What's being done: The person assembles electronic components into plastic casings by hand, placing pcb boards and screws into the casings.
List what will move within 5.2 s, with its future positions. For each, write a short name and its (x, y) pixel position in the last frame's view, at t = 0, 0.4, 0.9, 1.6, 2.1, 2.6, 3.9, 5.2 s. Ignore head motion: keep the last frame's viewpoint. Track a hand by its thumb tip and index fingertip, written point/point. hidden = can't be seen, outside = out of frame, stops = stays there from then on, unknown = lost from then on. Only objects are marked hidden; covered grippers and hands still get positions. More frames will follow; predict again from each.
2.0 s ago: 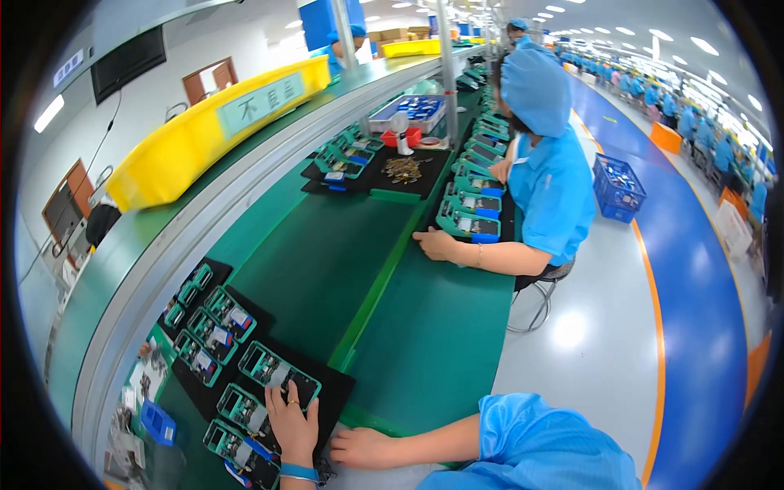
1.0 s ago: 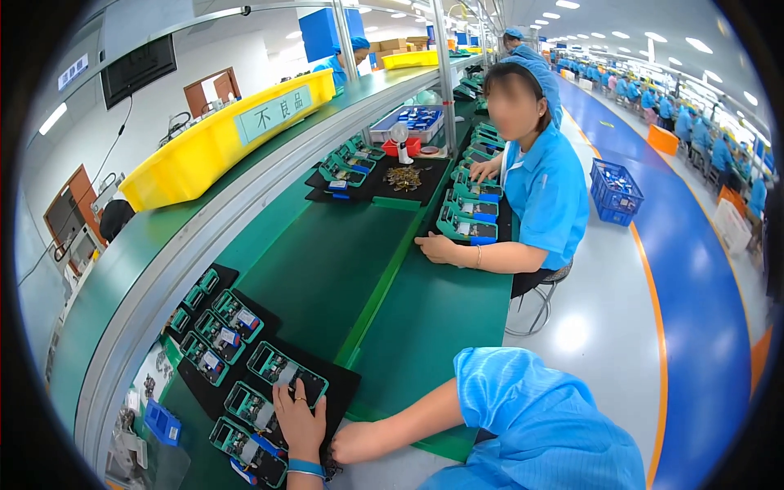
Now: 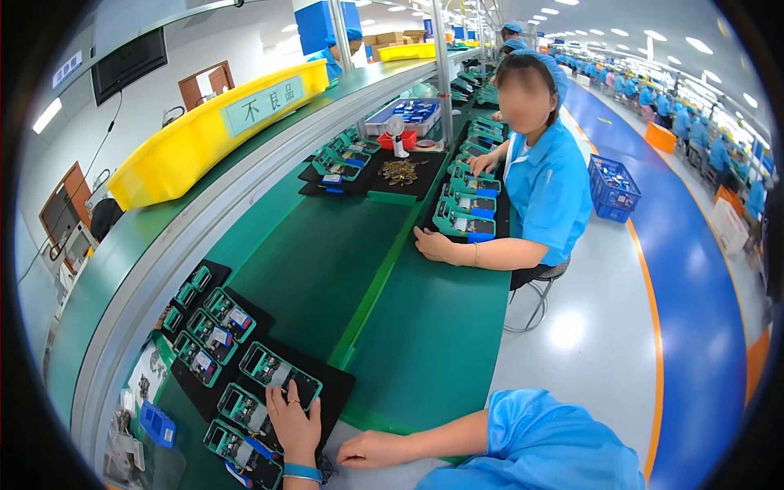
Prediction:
right hand: (346, 466)/(341, 463) (350, 465)/(346, 462) (354, 466)/(349, 464) (353, 468)/(349, 467) (354, 469)/(350, 467) (354, 470)/(349, 468) (302, 361)/(296, 361) (332, 352)/(335, 345)

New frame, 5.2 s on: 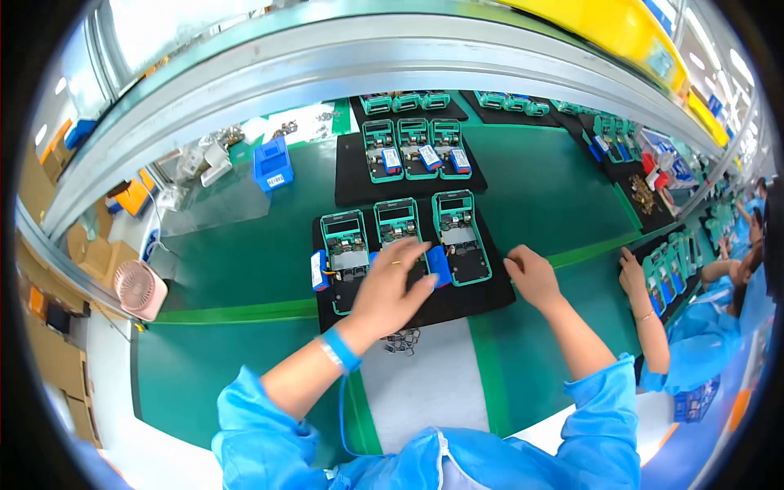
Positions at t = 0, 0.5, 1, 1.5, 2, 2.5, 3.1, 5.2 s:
black foam tray with three green casings: (410, 267) (408, 264) (475, 302) (547, 335) (560, 323) (567, 326) stops
left hand: (430, 281)/(421, 246) (303, 299)/(306, 292) (375, 311)/(373, 315) (486, 377)/(478, 370) (507, 381)/(502, 374) (492, 383)/(495, 376) (491, 386)/(496, 385) (492, 381)/(496, 382)
right hand: (507, 261)/(512, 259) (492, 273)/(496, 267) (567, 325)/(570, 320) (598, 371)/(609, 364) unknown

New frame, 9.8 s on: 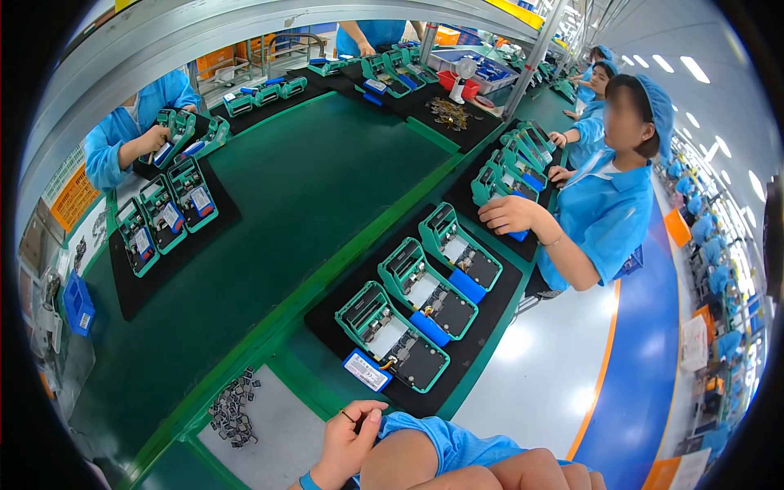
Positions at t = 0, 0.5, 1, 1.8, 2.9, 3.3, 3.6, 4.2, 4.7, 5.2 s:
black foam tray with three green casings: (423, 301) (423, 301) (423, 301) (423, 301) (421, 319) (408, 322) (402, 316) stops
stack of black foam trays with green casings: (169, 228) (169, 228) (169, 228) (169, 228) (169, 228) (169, 228) (169, 228) (155, 244) (160, 254) (184, 324)
green plastic casing with circuit board: hidden hidden hidden hidden (90, 300) (90, 300) (90, 300) (90, 300) (103, 296) (132, 383)
green plastic casing with circuit board: hidden hidden hidden hidden (99, 279) (99, 279) (99, 279) (99, 279) (99, 279) (142, 348)
blue battery pack: hidden hidden hidden hidden (106, 302) (106, 302) (106, 302) (106, 302) (106, 302) (155, 410)
blue battery pack: hidden hidden hidden hidden (116, 266) (116, 266) (116, 266) (116, 266) (116, 266) (167, 364)
right hand: outside outside outside outside (354, 370)/(359, 341) (352, 351)/(357, 328) (344, 367)/(339, 352) (221, 220)/(252, 196) (203, 238)/(226, 218) (260, 333)/(272, 300)

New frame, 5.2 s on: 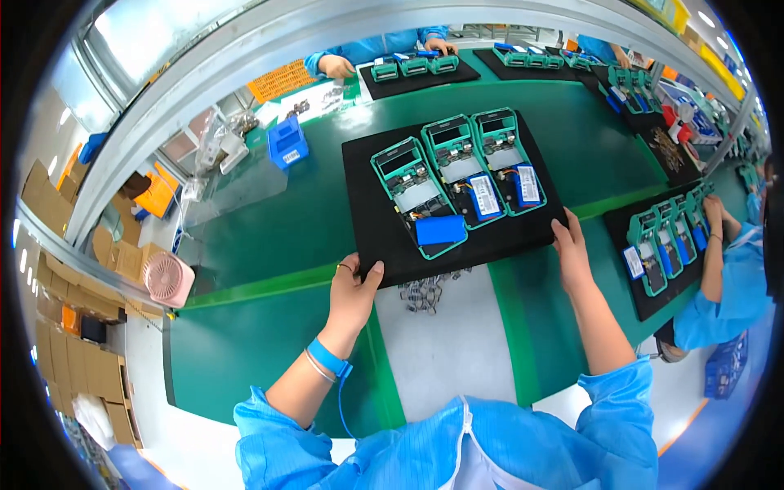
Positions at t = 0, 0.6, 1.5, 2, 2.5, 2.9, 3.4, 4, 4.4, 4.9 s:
green plastic casing with circuit board: (418, 198) (419, 206) (419, 206) (415, 195) (416, 195) (412, 196) (396, 189) (388, 185) stops
blue battery pack: (441, 230) (424, 241) (372, 223) (353, 206) stops
blue battery pack: (483, 196) (488, 204) (488, 204) (488, 204) (488, 204) (488, 204) (488, 204) (488, 204) (488, 213) (456, 230)
left hand: (377, 262)/(370, 255) (426, 259)/(411, 221) (382, 220)/(369, 201) (436, 263)/(434, 222) (438, 265)/(438, 225) (439, 265)/(437, 225) (414, 253)/(416, 218) (459, 230)/(461, 188) (496, 234)/(493, 194) (472, 239)/(461, 187)
right hand: (552, 221)/(557, 205) (440, 328)/(446, 319) (464, 330)/(463, 326) (446, 216)/(444, 211) (442, 196)/(438, 193) (437, 190)/(433, 185) (451, 277)/(460, 273) (465, 298)/(465, 291) (459, 299)/(466, 297) (467, 308)/(465, 302)

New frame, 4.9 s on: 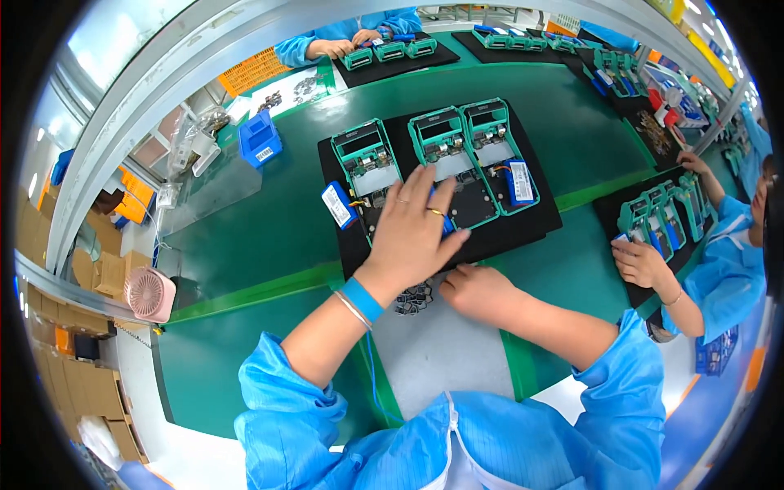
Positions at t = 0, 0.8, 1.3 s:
right hand: (457, 295)/(454, 289) (474, 173)/(475, 170) (474, 168)/(473, 165)

